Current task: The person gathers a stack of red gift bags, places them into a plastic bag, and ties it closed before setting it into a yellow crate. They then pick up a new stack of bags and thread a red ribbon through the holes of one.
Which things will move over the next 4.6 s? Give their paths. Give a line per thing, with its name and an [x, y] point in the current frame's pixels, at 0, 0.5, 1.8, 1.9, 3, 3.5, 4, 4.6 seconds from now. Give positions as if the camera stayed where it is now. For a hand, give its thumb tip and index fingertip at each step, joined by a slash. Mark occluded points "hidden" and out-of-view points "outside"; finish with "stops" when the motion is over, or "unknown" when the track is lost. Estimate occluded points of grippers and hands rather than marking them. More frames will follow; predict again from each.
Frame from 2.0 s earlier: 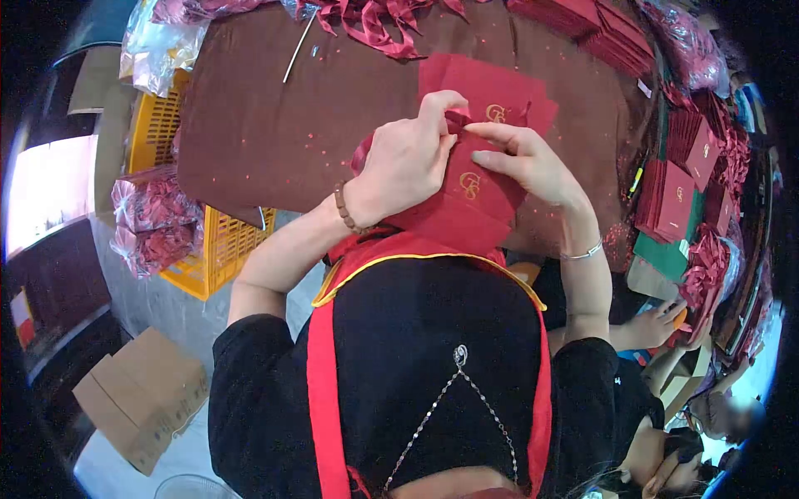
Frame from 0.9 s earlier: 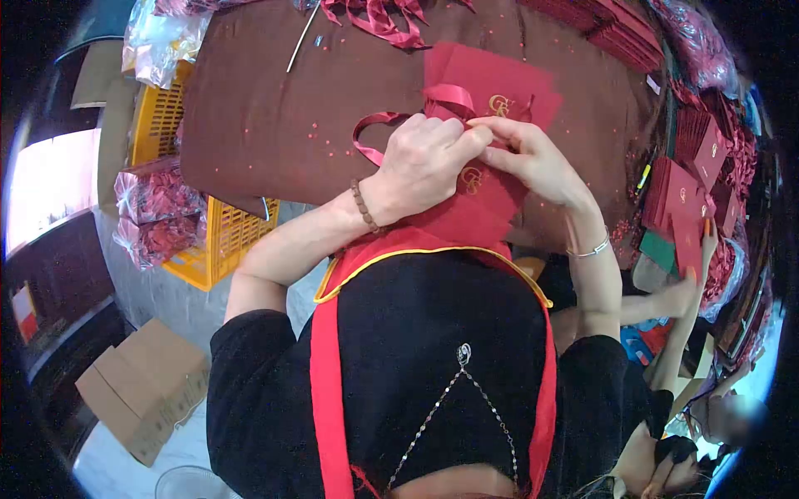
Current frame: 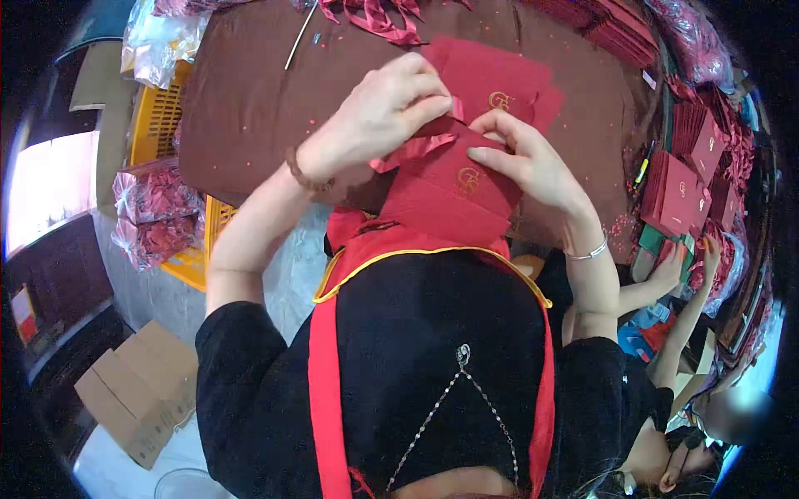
red satin ribbon: [402, 153] [388, 168] [405, 153] [401, 155] [342, 113] [448, 141] [378, 133] [383, 131]
left hand: [443, 109]/[441, 104] [450, 128]/[437, 126] [433, 134]/[431, 129] [426, 136]/[424, 132] [220, 209]/[240, 92] [446, 152]/[448, 144] [466, 154]/[458, 152] [475, 151]/[463, 152]
right hand: [475, 155]/[469, 135] [465, 161]/[464, 137] [493, 172]/[503, 146] [499, 178]/[509, 151] [493, 155]/[494, 136] [494, 157]/[494, 141] stops

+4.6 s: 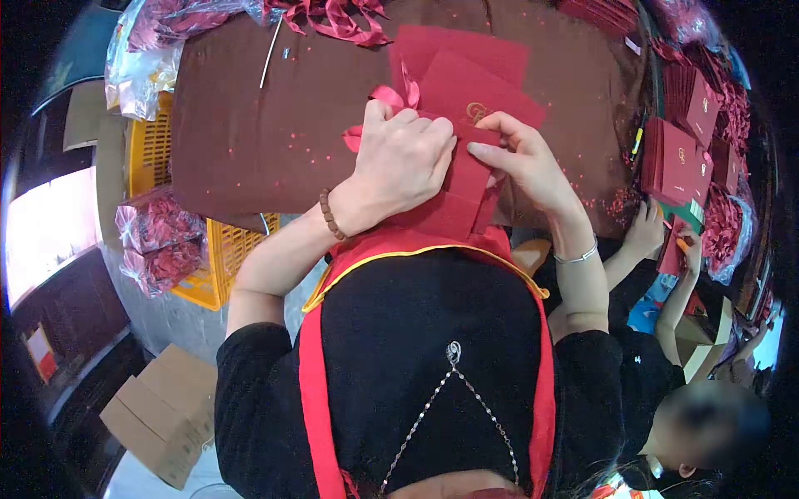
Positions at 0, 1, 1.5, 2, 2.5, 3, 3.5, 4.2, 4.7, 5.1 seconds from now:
red paper gift bag with gold logo: [436, 178] [430, 180] [429, 181] [421, 185] [417, 184] [414, 185] [412, 187] [412, 189] [412, 194] [399, 187]
red satin ribbon: [353, 137] [351, 134] [350, 137] [344, 150] [429, 136] [441, 147] [435, 156] [433, 154] [423, 149] [377, 195]
left hand: [450, 143]/[438, 146] [446, 152]/[439, 153] [445, 153]/[439, 155] [443, 157]/[436, 157] [434, 152]/[431, 126] [440, 169]/[432, 132] [428, 184]/[437, 134] [433, 171]/[431, 136] [435, 165]/[431, 143] [427, 146]/[415, 148]
right hand: [473, 147]/[470, 136] [478, 146]/[469, 138] [474, 152]/[467, 142] [464, 163]/[460, 152] [463, 160]/[459, 143] [462, 164]/[457, 148] [458, 164]/[453, 146] [458, 164]/[451, 147] [459, 168]/[451, 152] [447, 171]/[442, 156]

